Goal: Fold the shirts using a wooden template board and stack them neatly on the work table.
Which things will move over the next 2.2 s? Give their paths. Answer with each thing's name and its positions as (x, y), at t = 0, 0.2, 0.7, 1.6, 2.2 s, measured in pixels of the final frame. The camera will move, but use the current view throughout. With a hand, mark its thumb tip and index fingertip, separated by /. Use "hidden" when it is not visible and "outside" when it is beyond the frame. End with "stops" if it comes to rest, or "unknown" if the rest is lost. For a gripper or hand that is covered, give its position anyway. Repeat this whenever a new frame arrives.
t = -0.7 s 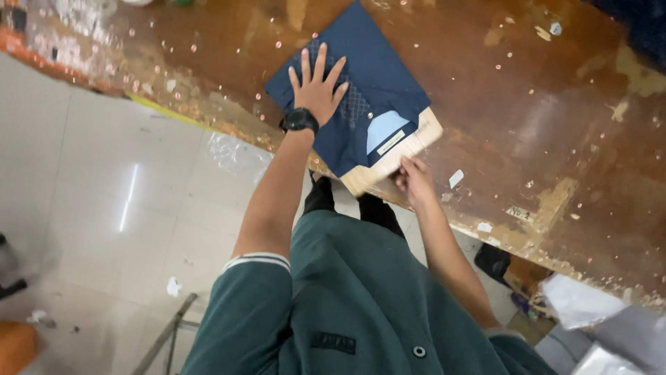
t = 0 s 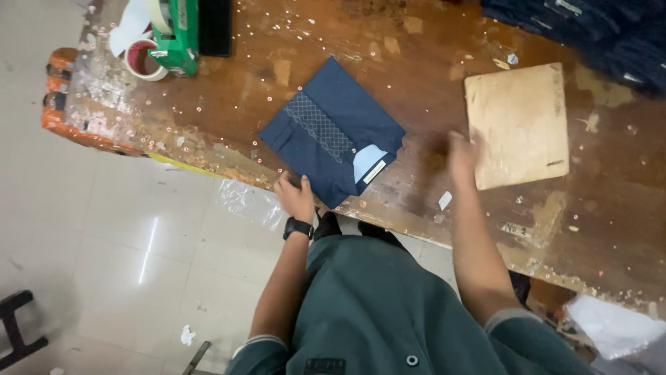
folded navy shirt: (332, 130) (327, 129) (411, 172) (446, 162) (449, 166)
left hand: (305, 176)/(286, 170) (313, 178)/(301, 181) (368, 189)/(359, 193) (405, 165)/(392, 159) (406, 165)/(394, 163)
right hand: (458, 138)/(473, 134) (373, 112)/(385, 98) (451, 182)/(454, 173) (479, 187)/(485, 181) (481, 192)/(490, 190)

